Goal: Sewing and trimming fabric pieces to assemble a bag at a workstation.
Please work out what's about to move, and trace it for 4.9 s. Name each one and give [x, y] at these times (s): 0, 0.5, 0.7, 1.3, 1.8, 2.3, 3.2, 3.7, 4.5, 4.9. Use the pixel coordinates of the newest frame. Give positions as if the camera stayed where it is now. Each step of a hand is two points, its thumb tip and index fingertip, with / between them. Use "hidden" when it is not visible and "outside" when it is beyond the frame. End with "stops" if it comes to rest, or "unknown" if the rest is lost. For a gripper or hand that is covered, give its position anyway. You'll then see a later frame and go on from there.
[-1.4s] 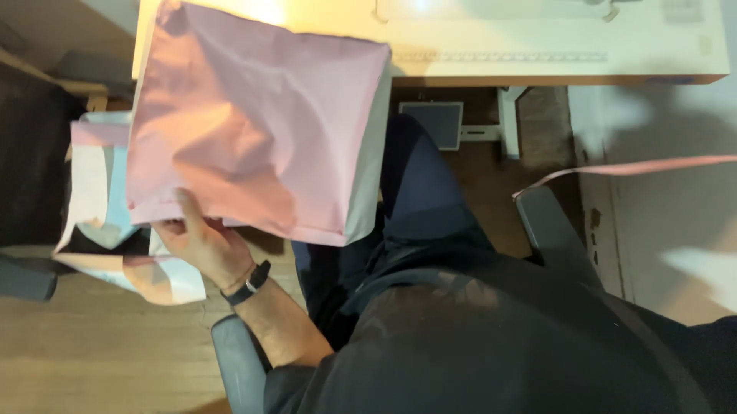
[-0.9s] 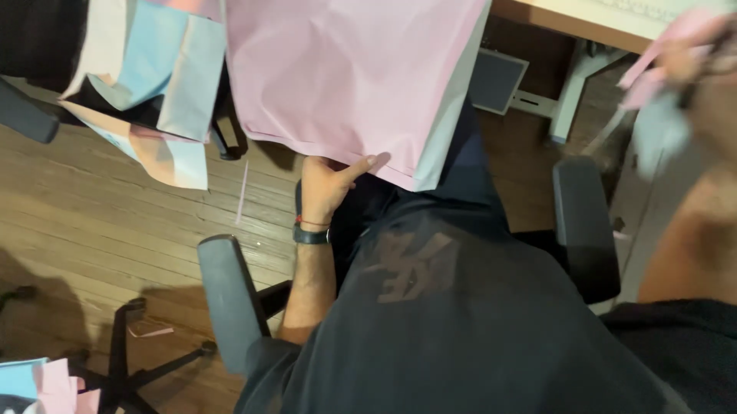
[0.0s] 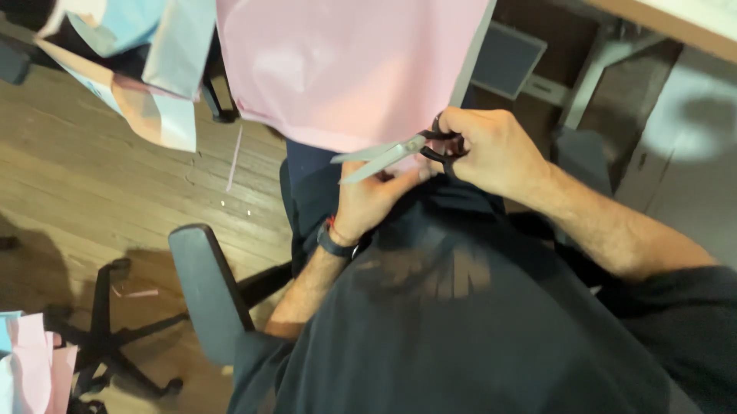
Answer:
pink fabric bag: [351, 67] [357, 74] [349, 61] [257, 101] [197, 157] [235, 189] [235, 158] [258, 223] [272, 214] [263, 266]
black-handled scissors: [409, 147] [567, 44] [689, 8] outside hidden hidden [693, 90] hidden hidden hidden
left hand: [419, 176]/[416, 148] [416, 167]/[411, 148] [406, 163]/[402, 149] [222, 166]/[222, 148] [321, 206]/[320, 197] [289, 209]/[290, 195] [256, 159]/[263, 167] [217, 159]/[222, 159] [229, 182]/[237, 169] [213, 204]/[226, 182]
right hand: [421, 160]/[442, 146] [538, 49]/[552, 56] [630, 24]/[654, 22] outside [455, 19]/outside [229, 101]/[204, 98] [280, 273]/[249, 277] [173, 108]/[176, 127] [185, 192]/[203, 167] [198, 122]/[249, 113]

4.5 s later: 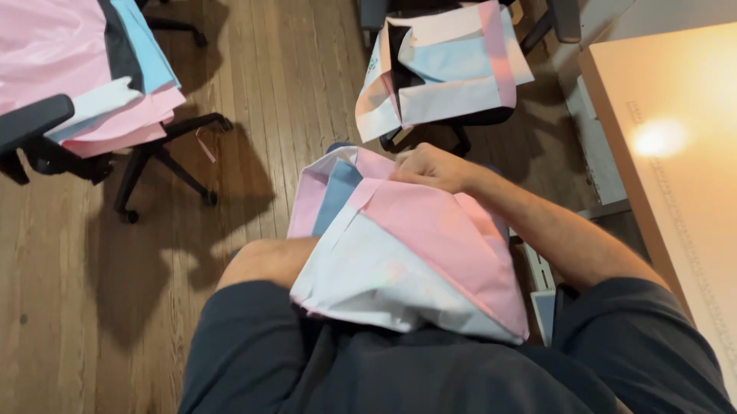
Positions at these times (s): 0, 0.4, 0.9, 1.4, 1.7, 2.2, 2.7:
pink fabric bag: [409, 251] [383, 274] [388, 249] [377, 219] [409, 209] [348, 213] [395, 234]
left hand: [403, 207]/[411, 205] [397, 212]/[412, 209] [373, 187]/[367, 209] [304, 103]/[299, 140] [363, 132]/[340, 170] [252, 104]/[256, 141] [368, 244]/[334, 262]
right hand: [401, 194]/[416, 191] [477, 186]/[489, 203] [517, 230]/[522, 242] [494, 292]/[507, 264] [406, 225]/[420, 196] [420, 269]/[417, 263] [422, 138]/[412, 134]

